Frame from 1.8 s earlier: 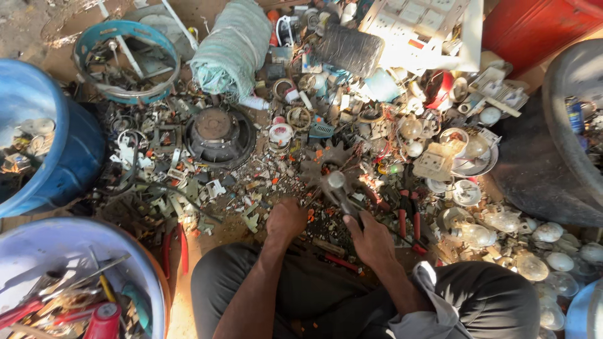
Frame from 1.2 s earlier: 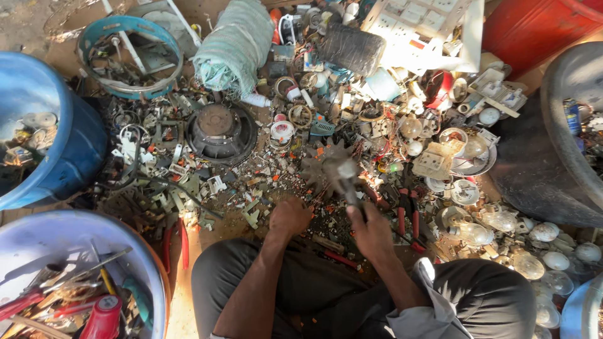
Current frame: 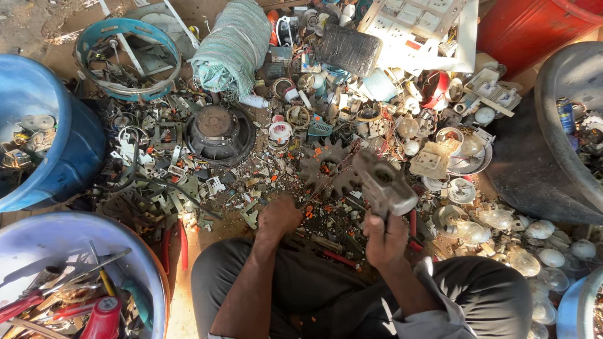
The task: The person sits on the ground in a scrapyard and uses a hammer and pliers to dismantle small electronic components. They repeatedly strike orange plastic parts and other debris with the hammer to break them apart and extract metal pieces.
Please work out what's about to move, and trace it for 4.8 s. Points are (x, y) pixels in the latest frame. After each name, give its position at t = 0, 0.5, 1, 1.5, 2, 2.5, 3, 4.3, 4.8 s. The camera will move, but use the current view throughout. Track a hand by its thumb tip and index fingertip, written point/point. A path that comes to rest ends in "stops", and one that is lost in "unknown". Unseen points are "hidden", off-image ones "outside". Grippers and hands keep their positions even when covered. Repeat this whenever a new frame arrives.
metal hammer: (383, 196) (375, 186) (366, 187) (369, 178) (362, 184) (359, 185) (348, 186) (363, 180) (354, 186)
bunch of thin copper wires with orange plastic bits: (318, 189) (319, 191) (318, 192) (314, 194) (315, 199) (311, 198) (308, 202) (304, 206) (304, 211)
left hand: (291, 210)/(282, 208) (289, 220)/(284, 221) (288, 220)/(284, 223) (284, 225)/(281, 226) (286, 224)/(283, 226) (287, 224)/(280, 226) (286, 229)/(281, 233) (277, 242)/(273, 246) (279, 242)/(276, 244)
right hand: (374, 216)/(374, 205) (372, 212)/(370, 212) (365, 210)/(368, 207) (370, 204)/(372, 205) (362, 205)/(365, 213) (360, 209)/(365, 216) (351, 205)/(362, 210) (365, 207)/(365, 205) (356, 208)/(359, 211)

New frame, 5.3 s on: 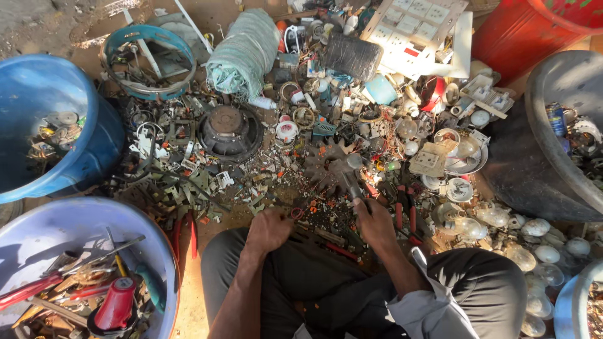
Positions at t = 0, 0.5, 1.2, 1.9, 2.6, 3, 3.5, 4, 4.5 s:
metal hammer: (352, 181) (372, 202) (363, 202) (362, 195) (356, 190) (359, 188) (364, 187) (374, 183) (369, 182)
bunch of thin copper wires with orange plastic bits: (305, 202) (330, 171) (336, 175) (340, 169) (333, 171) (331, 172) (331, 172) (330, 179) (328, 182)
left hand: (286, 220)/(283, 221) (289, 172)/(292, 175) (311, 199)/(307, 193) (316, 186)/(321, 189) (320, 186)/(318, 184) (318, 187)/(318, 184) (324, 190)/(320, 184) (322, 191)/(319, 190) (320, 194)/(314, 189)
right hand: (358, 200)/(357, 211) (377, 216)/(368, 229) (367, 214)/(357, 227) (364, 216)/(363, 217) (358, 211)/(360, 211) (359, 209)/(366, 206) (364, 206)/(369, 210) (373, 206)/(368, 202) (369, 203)/(372, 201)

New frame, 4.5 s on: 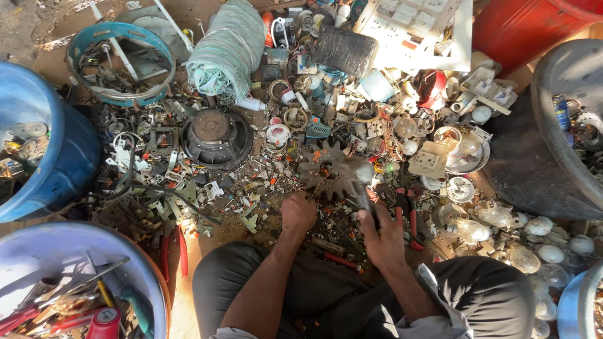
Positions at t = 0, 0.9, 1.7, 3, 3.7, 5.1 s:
metal hammer: (361, 189) (341, 193) (369, 196) (341, 191) (345, 196) (349, 192)
bunch of thin copper wires with orange plastic bits: (319, 186) (313, 195) (315, 197) (314, 204) (316, 201) (308, 204)
left hand: (311, 200)/(305, 195) (309, 205)/(303, 208) (309, 209)/(299, 216) (304, 222)/(302, 224) (307, 214)/(307, 214) (290, 227)/(284, 230)
right hand: (362, 214)/(365, 209) (348, 211)/(356, 213) (368, 217)/(368, 204) (349, 213)/(357, 215) (351, 217)/(356, 212) (358, 212)/(357, 218)

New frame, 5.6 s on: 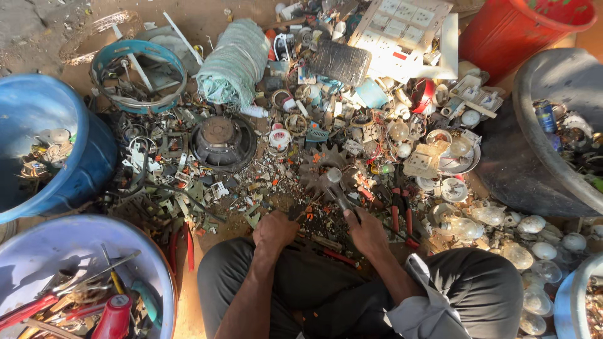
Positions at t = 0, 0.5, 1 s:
left hand: (288, 228)/(287, 230) (284, 222)/(279, 219) (283, 221)/(276, 221)

